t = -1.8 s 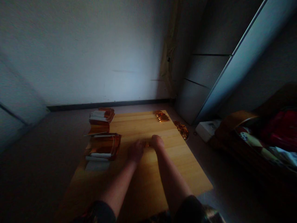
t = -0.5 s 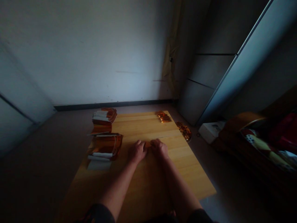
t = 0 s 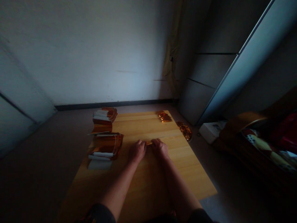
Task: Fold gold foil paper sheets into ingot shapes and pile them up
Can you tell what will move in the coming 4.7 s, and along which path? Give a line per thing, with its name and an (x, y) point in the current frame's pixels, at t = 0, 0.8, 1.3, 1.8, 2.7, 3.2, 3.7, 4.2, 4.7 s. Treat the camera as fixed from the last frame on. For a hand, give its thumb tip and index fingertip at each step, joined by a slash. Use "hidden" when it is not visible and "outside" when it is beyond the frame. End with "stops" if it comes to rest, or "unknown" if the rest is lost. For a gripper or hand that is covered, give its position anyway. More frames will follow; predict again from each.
folded gold foil paper: (149, 143) (147, 143) (146, 142) (146, 143) (147, 143) (147, 142) (147, 142) (154, 138) (169, 123)
left hand: (146, 145)/(146, 143) (141, 144)/(143, 140) (141, 142)/(143, 141) (139, 143)/(142, 140) (139, 144)/(143, 139) (140, 144)/(141, 138) (138, 143)/(139, 137) (143, 144)/(141, 137) (142, 146)/(142, 141)
right hand: (153, 144)/(151, 142) (152, 143)/(150, 143) (152, 142)/(150, 144) (152, 142)/(149, 144) (153, 141)/(151, 143) (154, 141)/(151, 142) (153, 142)/(153, 142) (159, 137)/(158, 139) (175, 124)/(175, 125)

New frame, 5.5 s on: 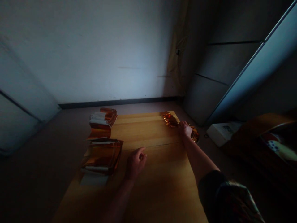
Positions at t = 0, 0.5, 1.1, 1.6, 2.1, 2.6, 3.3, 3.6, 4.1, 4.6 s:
gold foil sheet with white back: hidden hidden hidden hidden hidden (99, 162) (106, 145) (138, 146) (144, 161) (149, 169)
left hand: (144, 155)/(145, 149) (144, 154)/(146, 149) (144, 154)/(146, 149) (138, 152)/(140, 152) (114, 164)/(108, 162) (107, 159)/(106, 165) (99, 145)/(100, 142) (123, 148)/(124, 144) (138, 168)/(132, 158) (137, 178)/(140, 167)
right hand: (180, 124)/(180, 125) (176, 128)/(177, 128) (173, 129)/(174, 128) (147, 147)/(145, 147) (151, 150)/(151, 154) (151, 150)/(150, 153) (145, 155)/(144, 158) (140, 163)/(134, 158) (154, 145)/(157, 137) unknown

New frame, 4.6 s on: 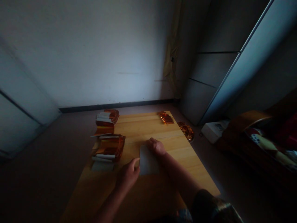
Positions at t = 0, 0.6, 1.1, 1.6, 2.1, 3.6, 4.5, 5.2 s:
gold foil sheet with white back: (148, 160) (149, 158) (148, 156) (148, 151) stops
left hand: (138, 167)/(141, 159) (147, 169)/(150, 161) (149, 174)/(149, 159) (142, 152)/(143, 153) (142, 148)/(140, 142) (145, 154)/(143, 148) stops

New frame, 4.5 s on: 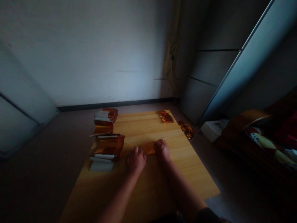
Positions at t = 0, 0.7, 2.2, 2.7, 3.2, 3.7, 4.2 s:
right hand: (156, 145)/(154, 146) (150, 153)/(151, 150) (151, 152)/(148, 152) (152, 153)/(148, 151) stops

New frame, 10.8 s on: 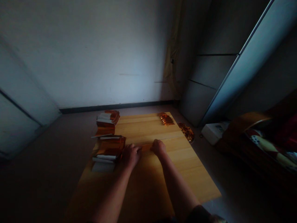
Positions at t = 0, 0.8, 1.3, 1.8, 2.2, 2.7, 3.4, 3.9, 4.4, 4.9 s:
right hand: (153, 149)/(153, 146) (155, 145)/(153, 143) (148, 150)/(147, 148) (149, 149)/(147, 147) (148, 149)/(147, 145) (149, 149)/(146, 144) (149, 151)/(148, 152) (154, 153)/(153, 152) (155, 147)/(156, 149) (157, 148)/(157, 148)

